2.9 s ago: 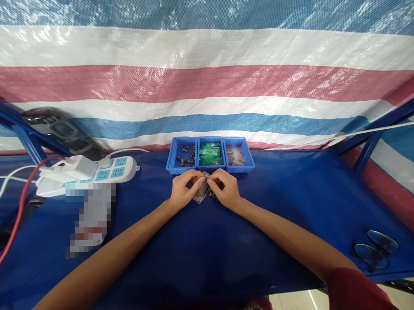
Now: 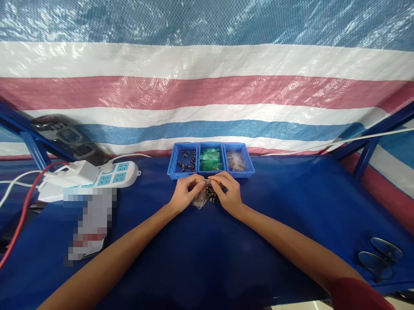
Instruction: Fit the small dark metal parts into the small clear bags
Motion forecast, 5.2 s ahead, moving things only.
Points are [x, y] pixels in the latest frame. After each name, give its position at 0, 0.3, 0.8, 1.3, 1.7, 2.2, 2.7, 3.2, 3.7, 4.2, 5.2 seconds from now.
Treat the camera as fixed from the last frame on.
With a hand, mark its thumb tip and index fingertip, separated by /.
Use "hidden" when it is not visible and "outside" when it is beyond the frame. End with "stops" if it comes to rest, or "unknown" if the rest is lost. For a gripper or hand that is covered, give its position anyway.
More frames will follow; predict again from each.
right hand: [214, 182]/[208, 179] [215, 182]/[208, 179] [216, 182]/[209, 181] [218, 182]/[210, 181] [216, 181]/[210, 181] [215, 182]/[210, 185] stops

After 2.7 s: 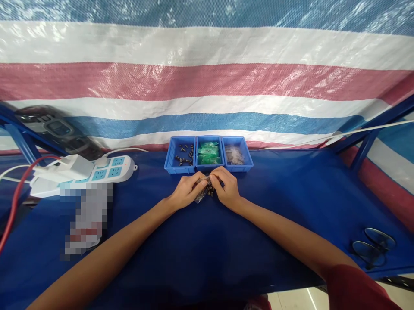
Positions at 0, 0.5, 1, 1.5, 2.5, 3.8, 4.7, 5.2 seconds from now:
right hand: [213, 177]/[209, 182] [213, 177]/[209, 183] [212, 178]/[208, 181] [210, 177]/[209, 182] [211, 176]/[208, 182] [210, 182]/[210, 190] [209, 182]/[212, 193] [208, 182]/[213, 193]

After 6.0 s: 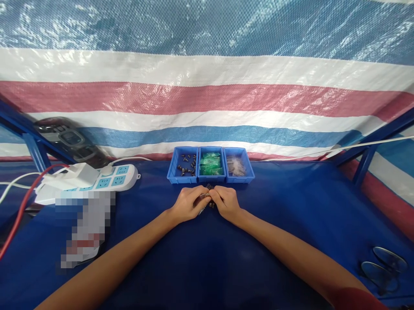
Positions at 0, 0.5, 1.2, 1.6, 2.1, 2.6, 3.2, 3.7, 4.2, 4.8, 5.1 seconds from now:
small clear plastic bag: [209, 189] [209, 189] [208, 188] [209, 189] [208, 189] [208, 189] [205, 189] [207, 188] [206, 192] [235, 161] [235, 165]
left hand: [209, 199]/[209, 197] [209, 197]/[209, 197] [208, 199]/[207, 199] [210, 200]/[209, 196] [206, 196]/[207, 197] [205, 194]/[205, 195] [204, 191]/[198, 199] [207, 194]/[205, 195] [200, 189]/[203, 188] [197, 185]/[198, 179] [197, 184]/[200, 180]
right hand: [212, 191]/[216, 204] [212, 191]/[216, 204] [210, 193]/[215, 206] [213, 190]/[217, 203] [210, 193]/[213, 205] [214, 191]/[210, 192] [211, 194]/[205, 184] [213, 191]/[210, 191] [209, 196]/[213, 204] [234, 166]/[230, 171] [216, 181]/[215, 185]

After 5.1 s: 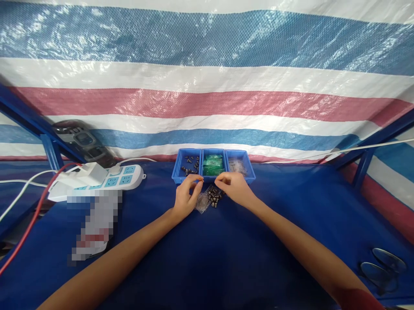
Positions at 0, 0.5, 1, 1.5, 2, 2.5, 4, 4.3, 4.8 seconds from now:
left hand: [201, 184]/[203, 180] [201, 184]/[205, 182] [201, 184]/[205, 182] [202, 184]/[205, 182] [203, 185]/[207, 182] [203, 184]/[206, 183] [208, 188]/[210, 185] stops
right hand: [219, 181]/[217, 185] [224, 193]/[227, 192] [216, 186]/[216, 183] [215, 192]/[214, 187] [216, 191]/[215, 188] [217, 190]/[213, 186] [216, 187]/[214, 182] stops

